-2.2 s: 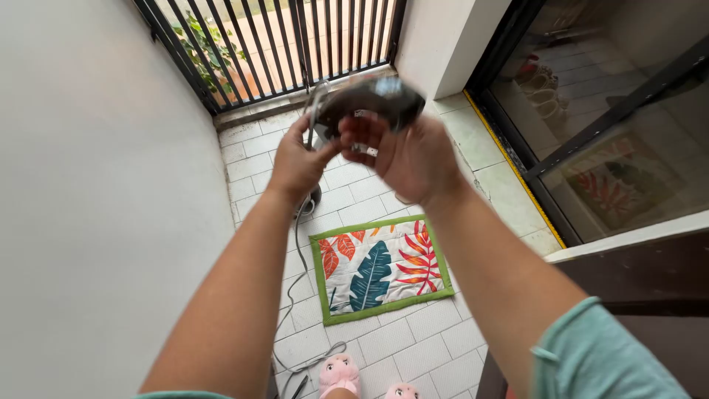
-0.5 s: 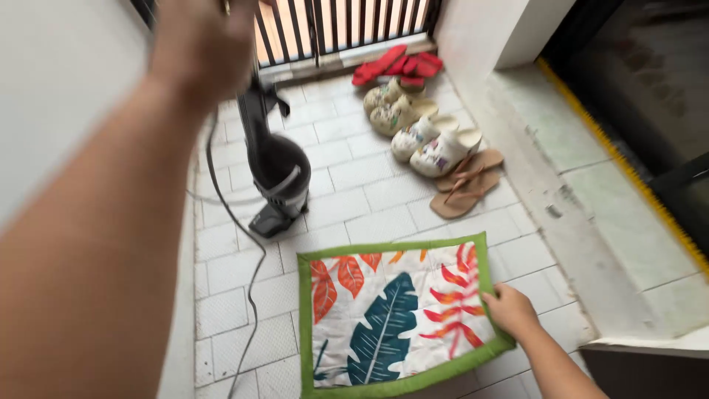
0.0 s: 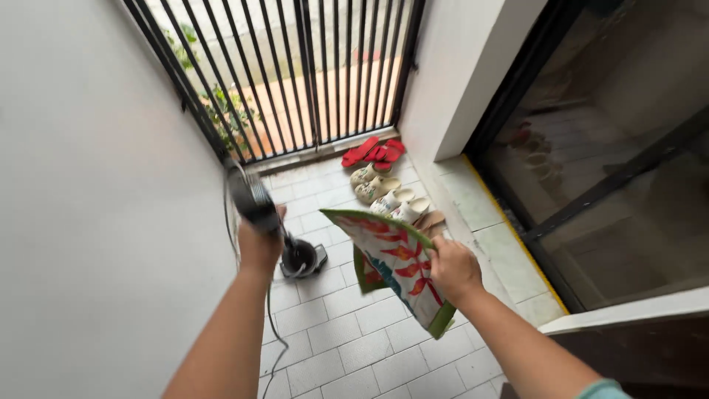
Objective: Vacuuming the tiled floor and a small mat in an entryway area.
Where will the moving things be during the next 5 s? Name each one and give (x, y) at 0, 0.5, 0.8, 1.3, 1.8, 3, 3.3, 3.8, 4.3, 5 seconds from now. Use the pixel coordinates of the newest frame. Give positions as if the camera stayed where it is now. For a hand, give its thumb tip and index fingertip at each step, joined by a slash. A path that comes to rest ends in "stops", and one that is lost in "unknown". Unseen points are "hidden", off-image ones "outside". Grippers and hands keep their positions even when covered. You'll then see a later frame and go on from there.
gray stick vacuum cleaner: (286, 241) (330, 307) (305, 289) (285, 263) (282, 254) (289, 257) (305, 270) (337, 302) (369, 320) outside
leaf-print mat with green border: (393, 264) (469, 241) (467, 186) (452, 181) (466, 220) (439, 233) (408, 179) (358, 158) (293, 213) (293, 213)
gray vacuum power cord: (269, 299) (267, 274) (215, 253) (139, 262) (139, 243) (162, 225) (191, 240) (211, 274) (297, 294) outside
left hand: (286, 211)/(281, 212) (323, 301)/(314, 276) (298, 266)/(308, 260) (237, 188)/(282, 217) (241, 183)/(282, 212) (262, 204)/(298, 231) (279, 233)/(294, 236) (334, 277)/(323, 267) (362, 335)/(381, 316) outside
right hand: (430, 254)/(431, 251) (511, 175)/(521, 171) (539, 125)/(551, 125) (532, 100)/(545, 101) (533, 136)/(541, 129) (455, 183)/(466, 180) (418, 106)/(428, 108) (434, 140)/(442, 139) outside/(394, 330) outside

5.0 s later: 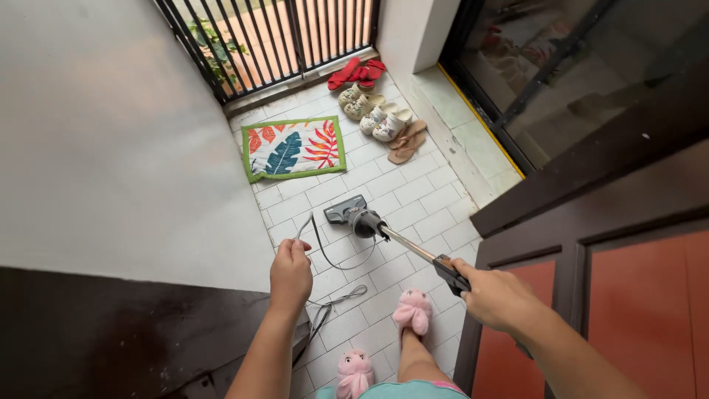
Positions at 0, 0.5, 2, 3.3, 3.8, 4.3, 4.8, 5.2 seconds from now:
gray stick vacuum cleaner: (388, 232) (374, 243) (388, 338) (430, 336) (467, 284) (452, 210) (380, 180) (346, 135)
gray vacuum power cord: (311, 219) (311, 251) (313, 298) (342, 271) (367, 231) (350, 191) (312, 156) (285, 135)
left hand: (297, 244)/(308, 252) (298, 278)/(309, 283) (300, 324)/(314, 328) (323, 291)/(333, 296) (342, 248)/(350, 256) (322, 209)/(331, 217) (300, 172)/(310, 180) (277, 142)/(287, 149)
right hand: (469, 298)/(453, 262) (433, 306)/(419, 271) outside/(460, 366) outside outside/(544, 359) (524, 307)/(505, 266) (480, 232)/(439, 207) (438, 119)/(400, 122)

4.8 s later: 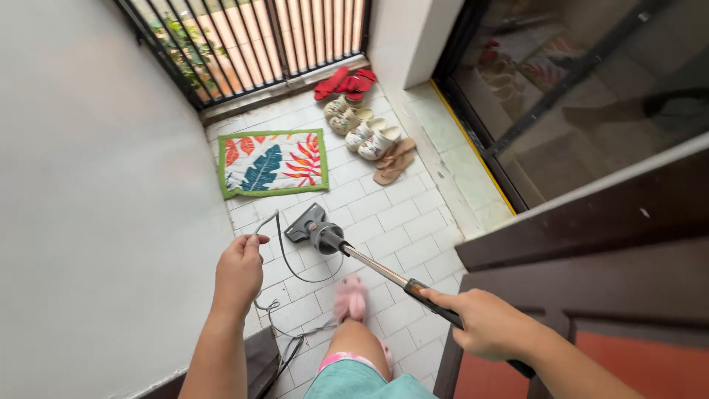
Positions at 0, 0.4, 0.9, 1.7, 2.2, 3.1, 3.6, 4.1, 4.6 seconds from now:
gray stick vacuum cleaner: (350, 250) (312, 194) (294, 139) (307, 147) (323, 168) (328, 195) (307, 216) (292, 220) (269, 208)
gray vacuum power cord: (271, 217) (243, 186) (219, 164) (234, 169) (243, 176) (252, 208) (229, 216) (213, 228) (217, 224)
left hand: (255, 239)/(269, 244) (232, 196)/(245, 202) (210, 181)/(226, 185) (222, 186)/(238, 192) (229, 195)/(244, 200) (236, 229)/(253, 234) (211, 235)/(229, 243) (197, 237)/(216, 245) (203, 238)/(220, 248)
right hand: (464, 329)/(417, 287) (420, 183)/(376, 180) (381, 92)/(343, 108) (405, 120)/(368, 126) (418, 176)/(382, 166) (424, 225)/(400, 203) (410, 260)/(384, 232) (392, 248)/(367, 226) (346, 264)/(329, 236)

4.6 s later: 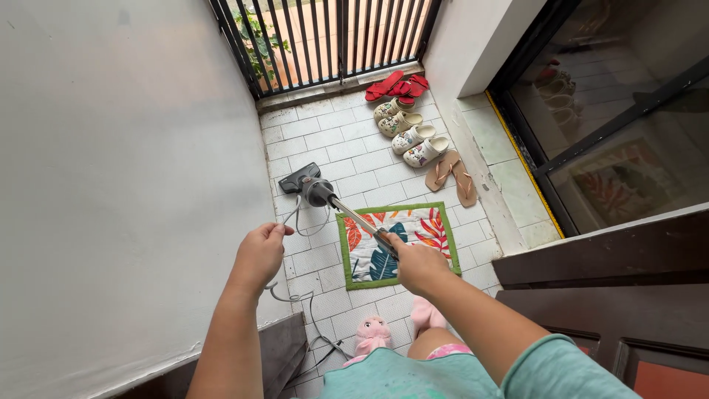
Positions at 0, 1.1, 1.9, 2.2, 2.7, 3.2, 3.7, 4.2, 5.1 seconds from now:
gray stick vacuum cleaner: (335, 202) (392, 283) (422, 398) (429, 388) (448, 384) (468, 376) (463, 336) (445, 304) (461, 307)
gray vacuum power cord: (292, 214) (311, 300) outside (352, 395) (365, 382) (359, 321) (364, 294) (353, 281) (350, 281)
left hand: (280, 226)/(292, 236) (295, 345)/(309, 345) outside outside outside (324, 338)/(330, 338) (332, 304)/(337, 309) (322, 293)/(329, 301) (319, 297)/(326, 305)
right hand: (407, 264)/(390, 234) outside/(469, 325) outside outside outside outside outside outside outside

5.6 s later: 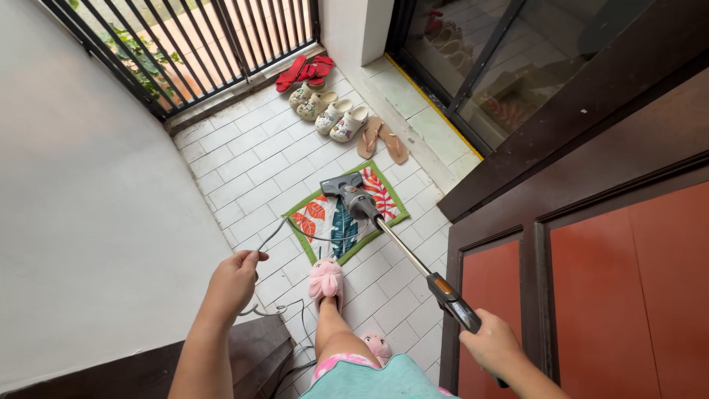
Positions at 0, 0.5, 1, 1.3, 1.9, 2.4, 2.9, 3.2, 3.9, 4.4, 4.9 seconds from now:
gray stick vacuum cleaner: (379, 222) (381, 263) (353, 217) (332, 176) (343, 183) (367, 237) (350, 283) (320, 324) (294, 338) (329, 358) (286, 304)
gray vacuum power cord: (275, 232) (282, 240) (276, 236) (275, 227) (276, 233) (280, 263) (285, 317) (267, 360) (270, 386) (287, 395) (279, 382)
left hand: (256, 254)/(267, 261) (258, 254)/(269, 261) (258, 254)/(269, 261) (256, 252)/(267, 258) (263, 254)/(274, 259) (265, 284)/(275, 287) (271, 345)/(281, 344) outside/(268, 396) outside outside outside
right hand: (469, 336)/(472, 333) (513, 390)/(509, 382) (439, 314)/(445, 309) (403, 244)/(409, 242) (432, 253)/(437, 252) (489, 319)/(493, 312) (455, 398)/(457, 383) outside outside outside (389, 398)/(398, 384)

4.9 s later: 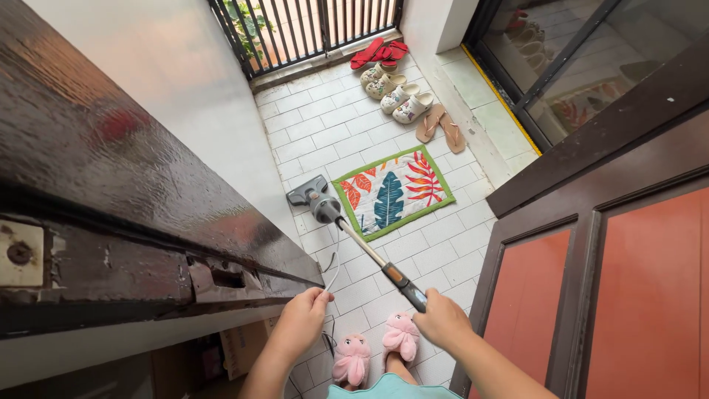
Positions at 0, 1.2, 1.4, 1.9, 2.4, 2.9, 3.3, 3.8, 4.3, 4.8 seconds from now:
gray stick vacuum cleaner: (342, 225) (340, 125) (345, 109) (350, 88) (328, 68) (417, 121) (384, 69) (369, 60) (426, 132) (374, 66)
gray vacuum power cord: (335, 274) (334, 148) (325, 113) (310, 81) (319, 85) (346, 80) (336, 71) (347, 89) (358, 82) (337, 82)
left hand: (325, 292)/(329, 298) (329, 164)/(333, 171) (318, 124)/(323, 133) (301, 92)/(308, 103) (322, 106)/(321, 112) (347, 91)/(350, 102) (342, 90)/(344, 100) (343, 118)/(343, 126) (347, 97)/(349, 108) (330, 105)/(332, 120)
right hand: (421, 315)/(430, 308) (402, 174)/(412, 172) (416, 149)/(424, 145) (431, 112)/(437, 110) (398, 91)/(405, 88) (518, 147)/(520, 143) (463, 100)/(467, 100) (445, 92)/(449, 92) (547, 160)/(547, 155) (440, 101)/(445, 101)

